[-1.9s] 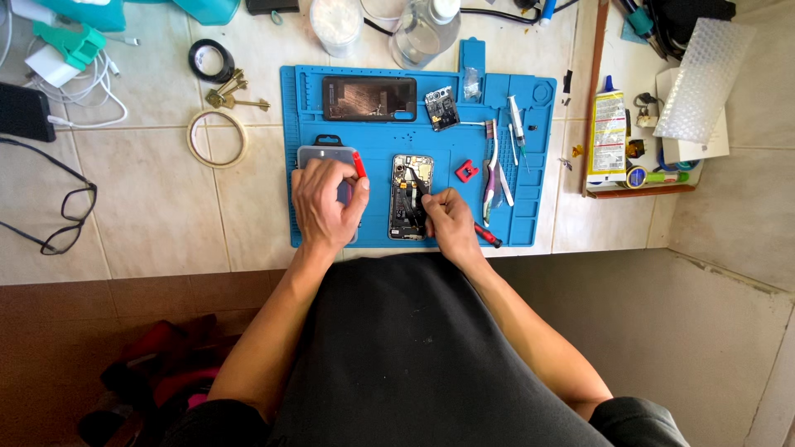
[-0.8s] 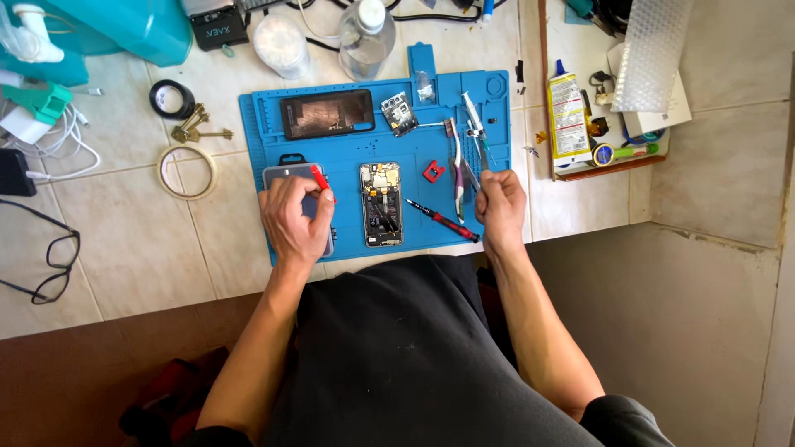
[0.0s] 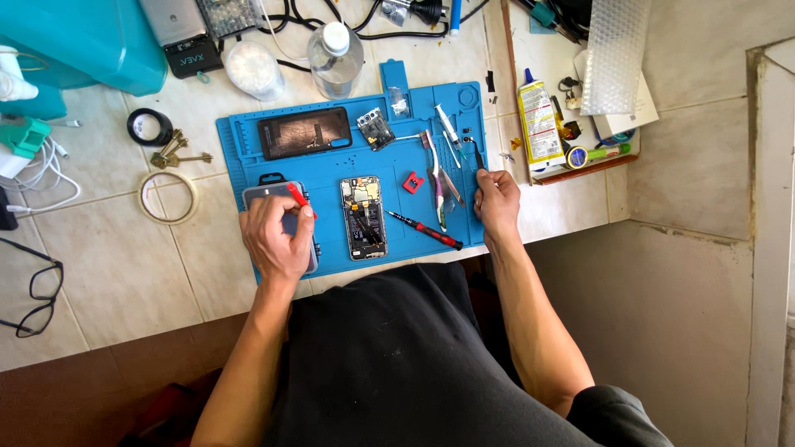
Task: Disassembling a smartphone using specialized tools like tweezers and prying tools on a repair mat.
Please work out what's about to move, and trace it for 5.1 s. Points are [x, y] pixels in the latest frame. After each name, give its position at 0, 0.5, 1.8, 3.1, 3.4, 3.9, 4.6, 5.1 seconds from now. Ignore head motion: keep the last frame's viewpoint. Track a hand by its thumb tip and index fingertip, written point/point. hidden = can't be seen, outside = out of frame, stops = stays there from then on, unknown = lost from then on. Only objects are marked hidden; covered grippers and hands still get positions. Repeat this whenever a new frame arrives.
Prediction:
black tweezers: [478, 159] [486, 164] [367, 210] [492, 166] [486, 164] [484, 162] [479, 168] [340, 218]
right hand: [482, 170]/[482, 179] [489, 171]/[488, 181] [382, 217]/[386, 226] [498, 176]/[502, 186] [491, 175]/[497, 184] [490, 174]/[495, 183] [480, 180]/[480, 187] [349, 226]/[345, 240]

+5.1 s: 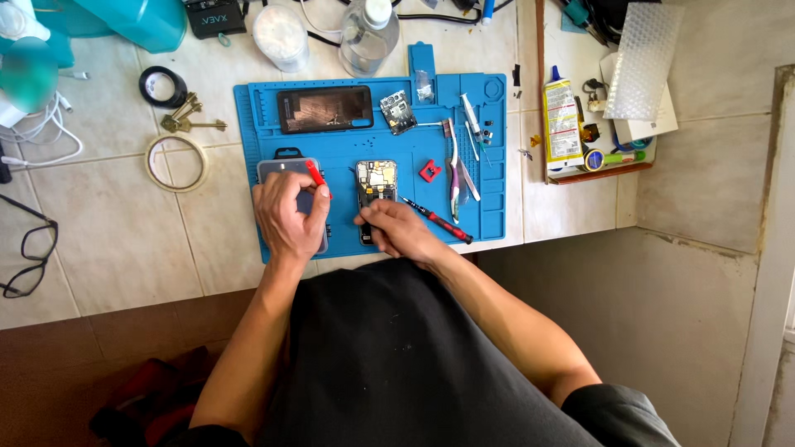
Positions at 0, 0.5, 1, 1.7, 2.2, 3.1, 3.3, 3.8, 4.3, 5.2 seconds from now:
black tweezers: [363, 200] [323, 175] stops
red plastic pry tool: [316, 175] [308, 174] [314, 172] [320, 178] [317, 182] [380, 213] [380, 209] [345, 206] [317, 216] [317, 216]
red and black screwdriver: [439, 221] [439, 221] [427, 213] [428, 211] [426, 217] hidden hidden [375, 243] stops
left hand: [327, 186]/[315, 191] [325, 188]/[314, 193] [326, 188]/[317, 195] [328, 189]/[318, 194] [329, 189]/[318, 194] [387, 226]/[378, 223] [386, 223]/[379, 221] [297, 203]/[289, 198] [316, 215]/[282, 175] [316, 206]/[317, 188]
right hand: [366, 210]/[359, 223] [339, 217]/[344, 232] [427, 219]/[437, 215] [426, 222]/[441, 223] [423, 222]/[439, 221] [386, 213]/[390, 197] [380, 212]/[382, 203] [363, 192]/[373, 196] [406, 191]/[418, 192] [434, 182]/[423, 163]

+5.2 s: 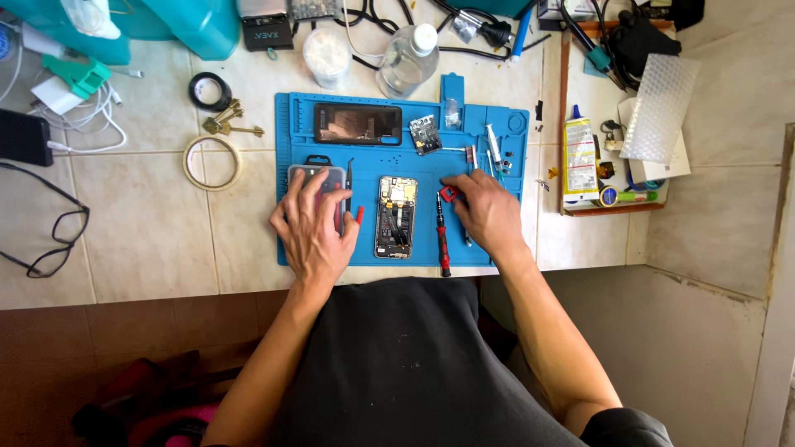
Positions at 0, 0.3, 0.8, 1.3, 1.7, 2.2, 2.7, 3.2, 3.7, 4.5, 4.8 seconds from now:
black tweezers: [349, 185] [349, 185] [349, 185] [349, 185] [349, 185] [347, 192] [374, 190] [427, 212] [461, 209] [476, 201] [478, 202]
left hand: [345, 215]/[348, 197] [344, 213]/[348, 196] [340, 212]/[341, 193] [337, 209]/[341, 193] [330, 208]/[338, 195] [328, 210]/[334, 197] [352, 211]/[345, 193] [415, 228]/[412, 255] [426, 233]/[428, 233] [367, 209]/[366, 209] [368, 208]/[367, 207]
right hand: [457, 203]/[448, 184] [451, 194]/[456, 176] [372, 228]/[369, 222] [366, 236]/[364, 230] [382, 222]/[386, 219] [362, 167]/[355, 162] [396, 179]/[400, 177] [438, 229]/[432, 218] [457, 214]/[454, 215] [473, 206]/[479, 202] [473, 204]/[478, 202]

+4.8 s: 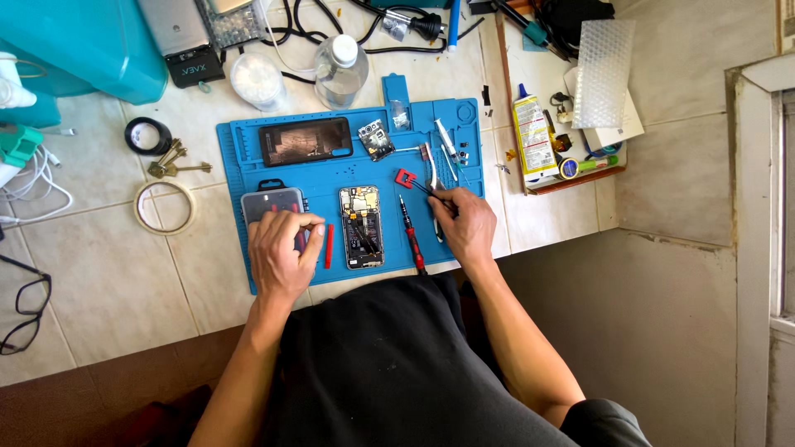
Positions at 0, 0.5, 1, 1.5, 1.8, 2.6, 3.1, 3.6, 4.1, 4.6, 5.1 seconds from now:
black tweezers: [435, 196] [435, 198] [435, 198] [436, 196] [435, 196] [435, 194] [459, 186] [476, 145] stops
right hand: [431, 200]/[436, 196] [431, 201]/[436, 197] [430, 199]/[434, 197] [433, 198]/[437, 197] [430, 198]/[434, 195] [435, 197]/[438, 197] [452, 188]/[454, 188] [474, 147]/[477, 150] stops

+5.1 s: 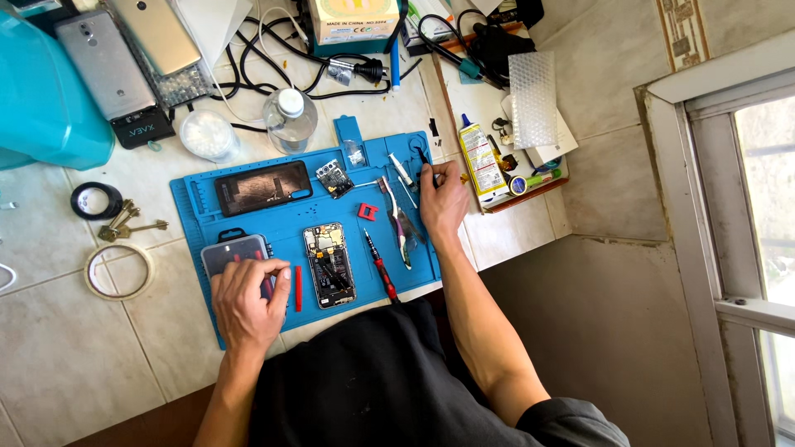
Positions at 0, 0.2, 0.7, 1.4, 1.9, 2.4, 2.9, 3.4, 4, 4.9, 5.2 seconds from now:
black tweezers: [429, 168] [429, 165] [428, 160] [430, 161] [435, 164] [377, 234] [406, 223] [413, 208] [388, 258] [388, 227] [373, 208]
left hand: [287, 267]/[285, 266] [286, 267]/[284, 266] [287, 266]/[285, 265] [288, 266]/[285, 265] [286, 266]/[285, 265] [367, 230]/[370, 217] [323, 216]/[328, 208] [318, 246]/[321, 241] [285, 254]/[287, 250] stops
right hand: [427, 169]/[431, 176] [430, 168]/[432, 175] [438, 163]/[434, 177] [442, 164]/[439, 178] [448, 166]/[435, 180] [381, 224]/[376, 246] [402, 218]/[403, 235] [420, 206]/[405, 221] [376, 272]/[397, 268] [366, 242]/[382, 228] [367, 224]/[377, 208]

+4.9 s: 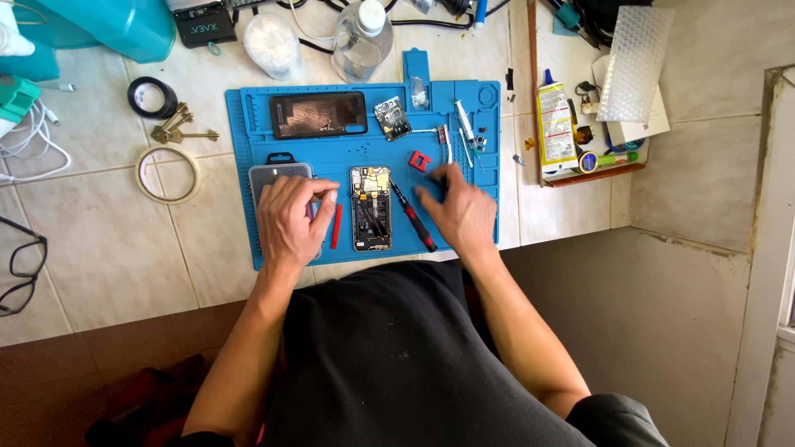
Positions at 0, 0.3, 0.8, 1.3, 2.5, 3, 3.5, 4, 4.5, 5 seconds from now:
black tweezers: [440, 184] [428, 161] [456, 172] [435, 197] [443, 187] [444, 189] [446, 185] [473, 185] [473, 186] [475, 159]
small red magnetizer block: [420, 160] [416, 162] [423, 177] [405, 195] [401, 175] [408, 178] [407, 174] [416, 167] stops
left hand: [333, 190]/[335, 187] [333, 189]/[334, 188] [346, 188]/[349, 179] [407, 208]/[407, 176] [400, 188]/[402, 156] [406, 191]/[409, 159] [404, 188]/[406, 158] [413, 181]/[416, 155] [408, 179]/[409, 157] [467, 193]/[468, 174]
right hand: [414, 195]/[433, 183] [418, 177]/[431, 161] [426, 194]/[425, 177] [410, 208]/[412, 181] [440, 191]/[440, 178] [444, 191]/[442, 181] [452, 189]/[448, 180] [469, 186]/[467, 181] [470, 186]/[469, 181] [479, 175]/[471, 171]

